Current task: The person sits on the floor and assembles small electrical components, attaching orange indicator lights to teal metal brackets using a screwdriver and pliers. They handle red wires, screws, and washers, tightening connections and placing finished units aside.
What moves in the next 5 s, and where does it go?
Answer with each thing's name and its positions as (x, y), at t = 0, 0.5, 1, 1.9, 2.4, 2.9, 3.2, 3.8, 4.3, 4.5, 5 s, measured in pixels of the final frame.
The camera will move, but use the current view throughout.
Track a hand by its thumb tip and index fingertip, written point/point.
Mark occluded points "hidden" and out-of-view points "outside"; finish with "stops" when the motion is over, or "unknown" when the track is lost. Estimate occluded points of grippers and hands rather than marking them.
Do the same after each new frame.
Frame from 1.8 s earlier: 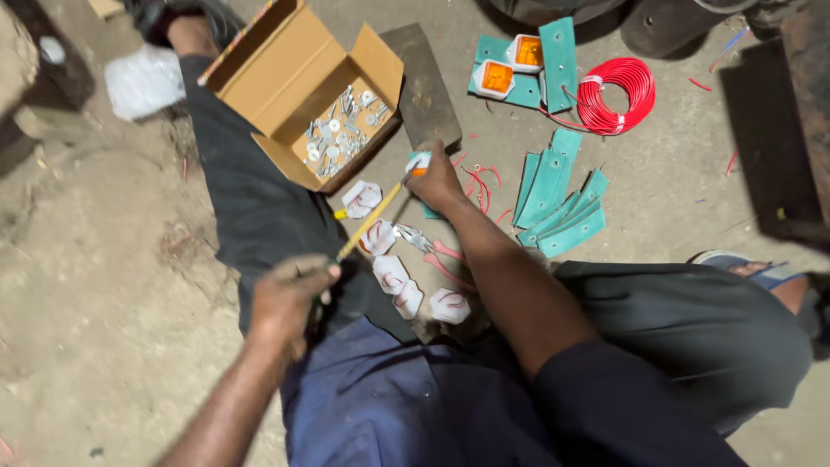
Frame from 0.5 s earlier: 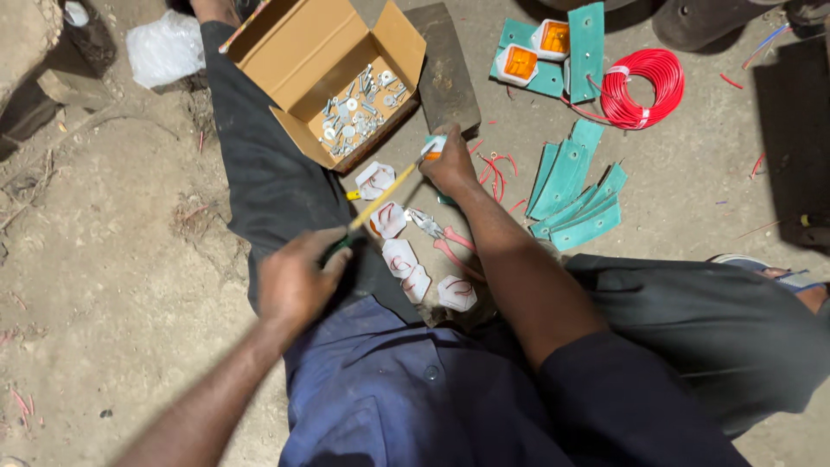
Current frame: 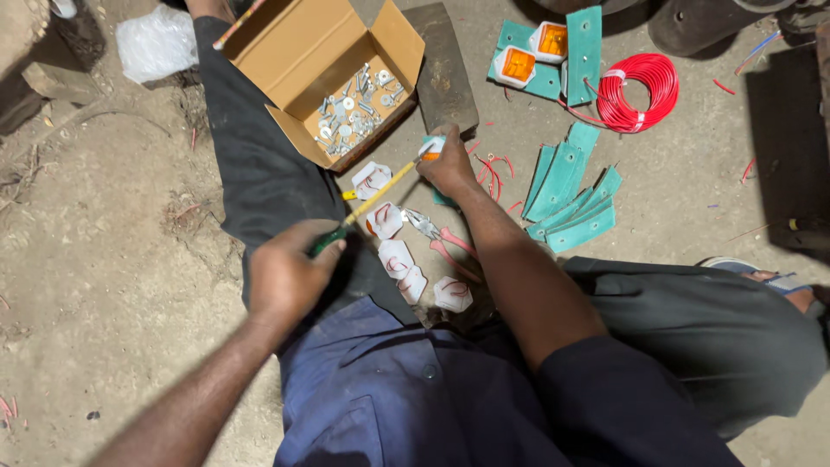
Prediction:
yellow screwdriver with green handle: (363, 209) (373, 226) (379, 250) (389, 236) (400, 255) (413, 237) (379, 233) (401, 246) (405, 262) (387, 258) (375, 267)
orange indicator light on teal bracket: (432, 150) (444, 150) (466, 139) (492, 124) (502, 136) (506, 125) (488, 131) (494, 124) (480, 138) (482, 134) (465, 144)
left hand: (336, 242)/(327, 222) (348, 275)/(344, 256) (342, 309)/(350, 279) (340, 307)/(331, 286) (348, 322)/(345, 297) (362, 294)/(357, 272) (340, 295)/(330, 265) (359, 299)/(344, 278) (368, 306)/(369, 291) (353, 314)/(345, 292) (336, 336)/(331, 315)
right hand: (419, 163)/(438, 133) (430, 161)/(452, 129) (447, 153)/(472, 120) (465, 137)/(501, 98) (471, 148)/(512, 111) (477, 133)/(516, 96) (466, 146)/(501, 104) (467, 139)/(505, 98) (461, 148)/(491, 110) (457, 147)/(491, 110) (446, 158)/(476, 121)

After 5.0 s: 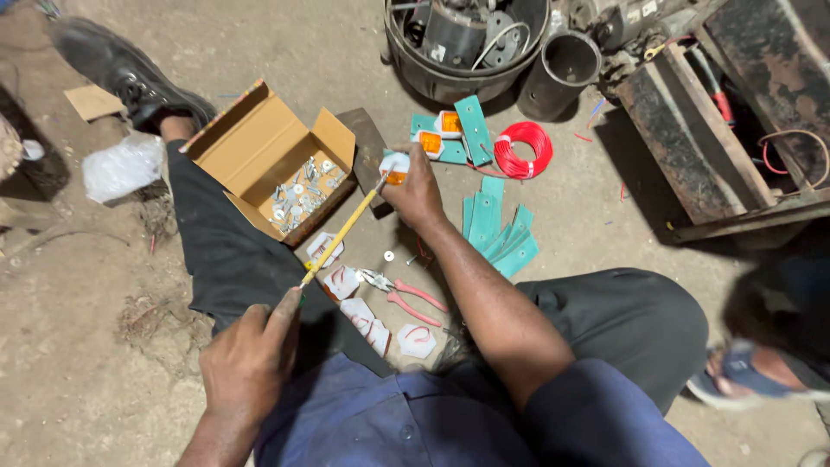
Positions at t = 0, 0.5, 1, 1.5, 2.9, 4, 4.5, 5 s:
yellow screwdriver with green handle: (331, 249) (341, 247) (355, 256) (352, 269) (351, 266) (356, 252) (361, 240) (351, 231)
orange indicator light on teal bracket: (394, 170) (407, 162) (399, 171) (404, 186) (406, 190) (425, 190) (428, 189) (420, 197)
left hand: (304, 318)/(297, 293) (306, 298)/(291, 279) (315, 279)/(303, 261) (335, 321)/(330, 303) (330, 313)/(326, 300) (327, 300)/(324, 287) (326, 289)/(323, 280) (324, 274)/(317, 256)
right hand: (382, 184)/(399, 151) (392, 174)/(410, 144) (389, 178)/(403, 150) (394, 198)/(409, 172) (398, 205)/(412, 175) (409, 203)/(425, 174) (412, 198)/(427, 169) (407, 203)/(420, 175)

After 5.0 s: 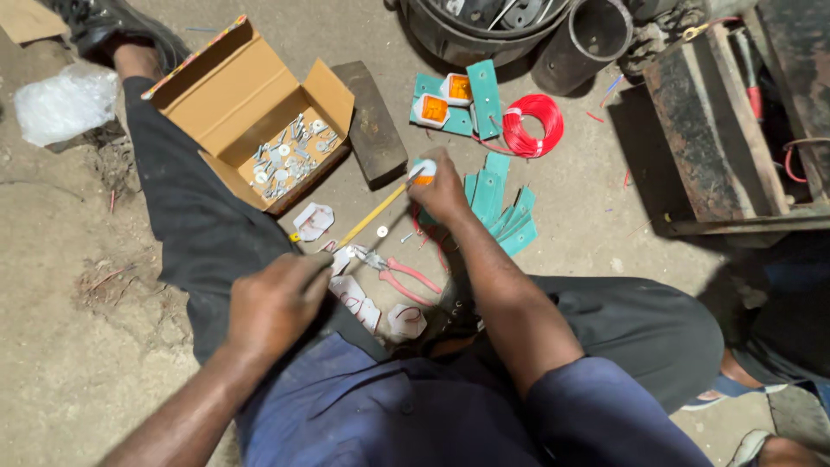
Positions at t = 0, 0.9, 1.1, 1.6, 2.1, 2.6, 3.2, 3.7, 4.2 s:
yellow screwdriver with green handle: (359, 227) (366, 240) (359, 233) (351, 201) (353, 181) (314, 175) (376, 211) (409, 244) (412, 255)
orange indicator light on teal bracket: (423, 174) (428, 167) (427, 169) (425, 148) (430, 126) (417, 51) (424, 104) stops
teal bracket: hidden hidden hidden hidden hidden hidden hidden (483, 194) (434, 255)
left hand: (328, 273)/(321, 254) (348, 273)/(339, 258) (337, 287)/(346, 261) (334, 265)/(343, 247) (334, 245)/(339, 229) (322, 235)/(309, 225) (391, 269)/(386, 244) (404, 297)/(404, 295) (330, 251)/(328, 245)
right hand: (412, 185)/(429, 155) (419, 182)/(436, 150) (417, 184)/(435, 152) (421, 169)/(435, 138) (432, 150)/(443, 118) (436, 79)/(436, 36) (465, 199)/(499, 171) (495, 194)/(509, 170) (462, 232)/(461, 210)

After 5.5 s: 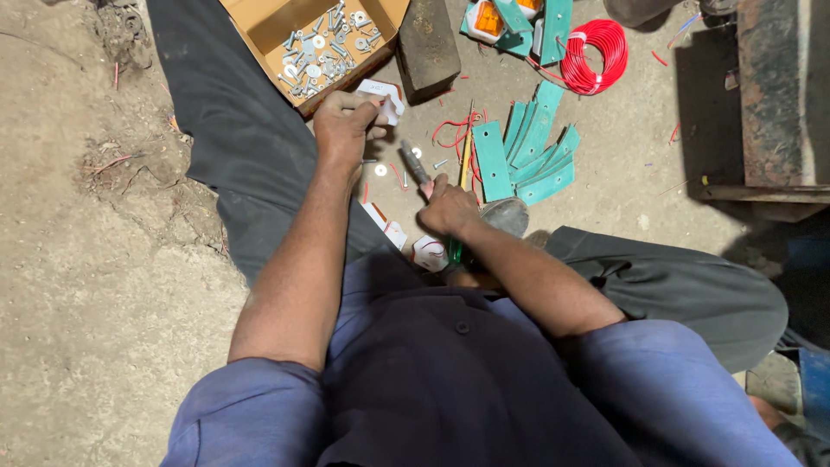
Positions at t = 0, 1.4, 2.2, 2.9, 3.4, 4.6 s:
pink-handled pliers: (424, 182) (441, 112) (460, 102) (403, 173) (434, 149) (429, 148)
white-backed orange indicator light: (379, 109) (406, 187) (393, 146) (330, 119) (351, 107) (371, 119)
left hand: (374, 104)/(370, 105) (422, 165)/(420, 165) (420, 152)/(419, 152) (347, 95)/(354, 105) (372, 103)/(369, 108) (394, 125)/(398, 122)
right hand: (426, 208)/(442, 187) (431, 152)/(431, 154) (451, 122)/(442, 122) (410, 211)/(413, 166) (442, 194)/(427, 184) (454, 178)/(448, 154)

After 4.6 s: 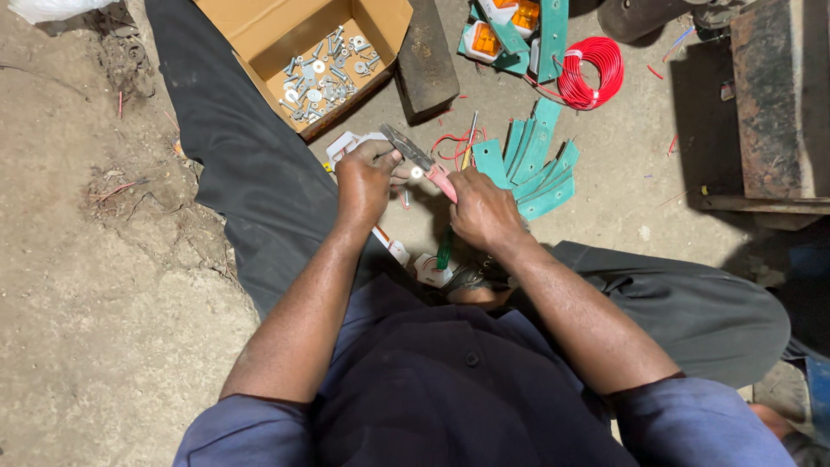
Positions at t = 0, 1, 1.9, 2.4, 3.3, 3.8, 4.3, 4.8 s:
pink-handled pliers: (432, 171) (444, 154) (432, 174) (429, 174) (420, 193) (425, 199) (437, 201) (437, 201)
white-backed orange indicator light: (373, 143) (392, 148) (375, 156) (386, 159) (395, 157) (402, 186) (438, 207) (461, 194)
left hand: (398, 153)/(401, 150) (397, 153)/(396, 151) (394, 158)/(398, 164) (398, 158)/(404, 162) (378, 159)/(383, 171) (391, 170)/(400, 184) (441, 181)/(449, 192) (475, 108)/(478, 109)
right hand: (458, 204)/(452, 180) (463, 207)/(452, 196) (461, 212)/(442, 178) (459, 203)/(452, 182) (453, 228)/(423, 218) (432, 226)/(436, 212) (444, 227)/(426, 195) (480, 179)/(468, 170)

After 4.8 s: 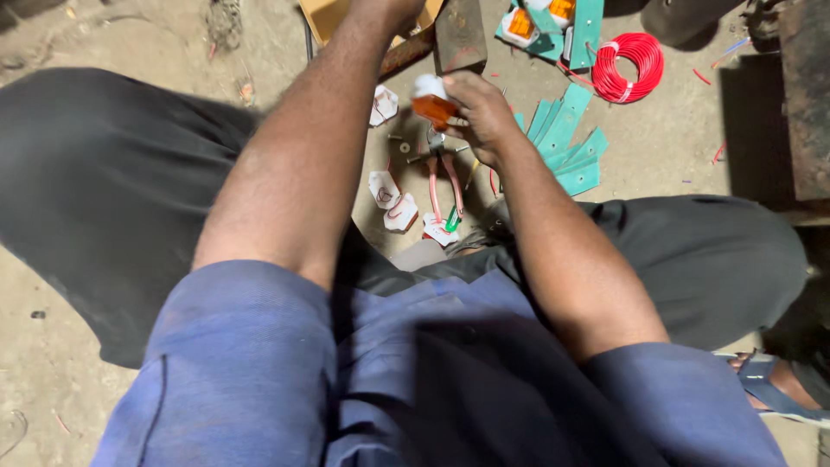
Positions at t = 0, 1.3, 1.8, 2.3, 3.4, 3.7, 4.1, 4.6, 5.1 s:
white-backed orange indicator light: (434, 102) (451, 112) (450, 126) (450, 130) (446, 116) (441, 133) (443, 140) (435, 143) (383, 6)
left hand: outside/(450, 4) outside outside outside (206, 150)/(186, 153) (155, 124)/(134, 126) (156, 147)/(136, 150) (191, 128)/(175, 130) outside
right hand: (451, 85)/(444, 80) (463, 95)/(457, 100) (457, 114)/(456, 127) (459, 120)/(459, 131) (457, 100)/(454, 109) (451, 119)/(449, 125) (449, 126)/(449, 132) (444, 130)/(443, 135) outside/(398, 6)

